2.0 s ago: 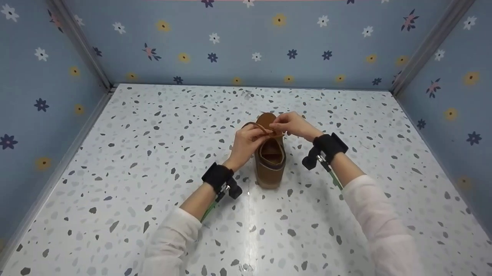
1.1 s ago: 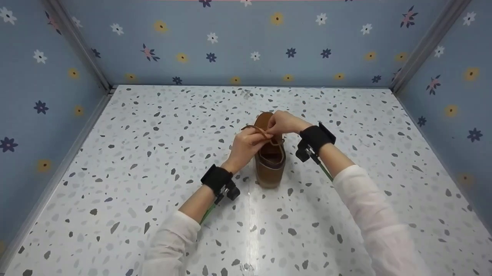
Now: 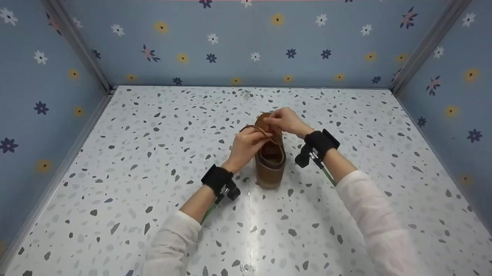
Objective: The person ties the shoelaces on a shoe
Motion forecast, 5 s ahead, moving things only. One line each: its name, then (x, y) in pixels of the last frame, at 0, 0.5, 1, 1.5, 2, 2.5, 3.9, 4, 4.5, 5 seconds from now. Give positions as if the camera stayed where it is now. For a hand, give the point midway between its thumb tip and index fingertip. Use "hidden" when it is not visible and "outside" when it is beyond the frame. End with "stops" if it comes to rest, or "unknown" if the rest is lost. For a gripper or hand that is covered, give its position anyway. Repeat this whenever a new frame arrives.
left hand: (263, 134) (262, 133) (262, 133) (261, 132) (260, 130) (260, 130) (255, 127) stops
right hand: (262, 120) (264, 114) (270, 117) (273, 117) (279, 116) (278, 119) (295, 121) (295, 121) (300, 121) (302, 121)

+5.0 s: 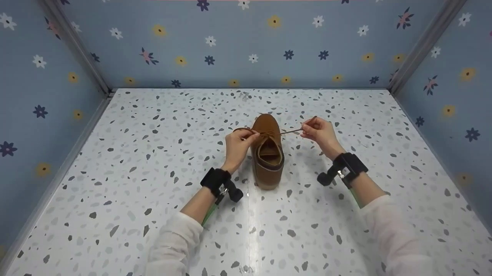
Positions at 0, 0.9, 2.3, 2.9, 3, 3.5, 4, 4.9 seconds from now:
left hand: (251, 131) (249, 133) (247, 134) (245, 133) (245, 133) (249, 126) (259, 123) (255, 121)
right hand: (300, 122) (306, 124) (312, 124) (312, 126) (311, 126) (309, 127) (306, 125) (300, 123)

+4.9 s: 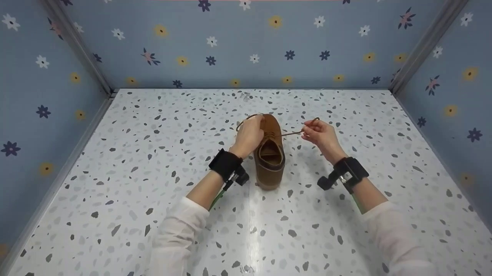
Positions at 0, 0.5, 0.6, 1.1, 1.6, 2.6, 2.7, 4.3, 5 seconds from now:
brown shoelace: (271, 135) (272, 135) (272, 135) (273, 134) (275, 131) (268, 125) (269, 125) (265, 126) (266, 128)
right hand: (301, 123) (300, 122) (300, 121) (299, 114) (287, 101) (250, 95) (248, 96) (262, 118) (261, 129)

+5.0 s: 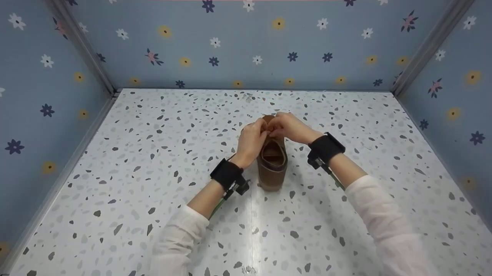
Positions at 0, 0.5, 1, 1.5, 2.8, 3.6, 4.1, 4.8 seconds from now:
brown shoelace: (268, 129) (266, 126) (265, 127) (266, 127) (266, 129) (268, 132) (270, 135) (278, 141)
left hand: (262, 125) (247, 117) (248, 123) (246, 124) (247, 126) (247, 134) (259, 146) (292, 163)

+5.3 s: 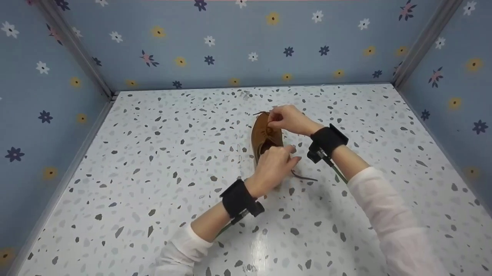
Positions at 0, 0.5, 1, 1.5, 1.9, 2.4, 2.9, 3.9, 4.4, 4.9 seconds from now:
left hand: (291, 150) (258, 131) (262, 126) stops
right hand: (264, 121) (264, 121) (262, 122) (260, 122) (258, 121) (258, 113) (271, 119) (273, 142) (273, 133) (273, 128)

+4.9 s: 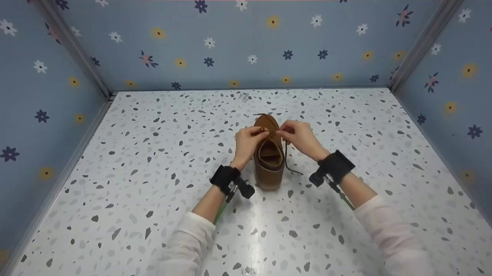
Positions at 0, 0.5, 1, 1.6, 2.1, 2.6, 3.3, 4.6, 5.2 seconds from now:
right hand: (273, 130) (272, 128) (269, 130) (265, 129) (267, 129) (269, 127) stops

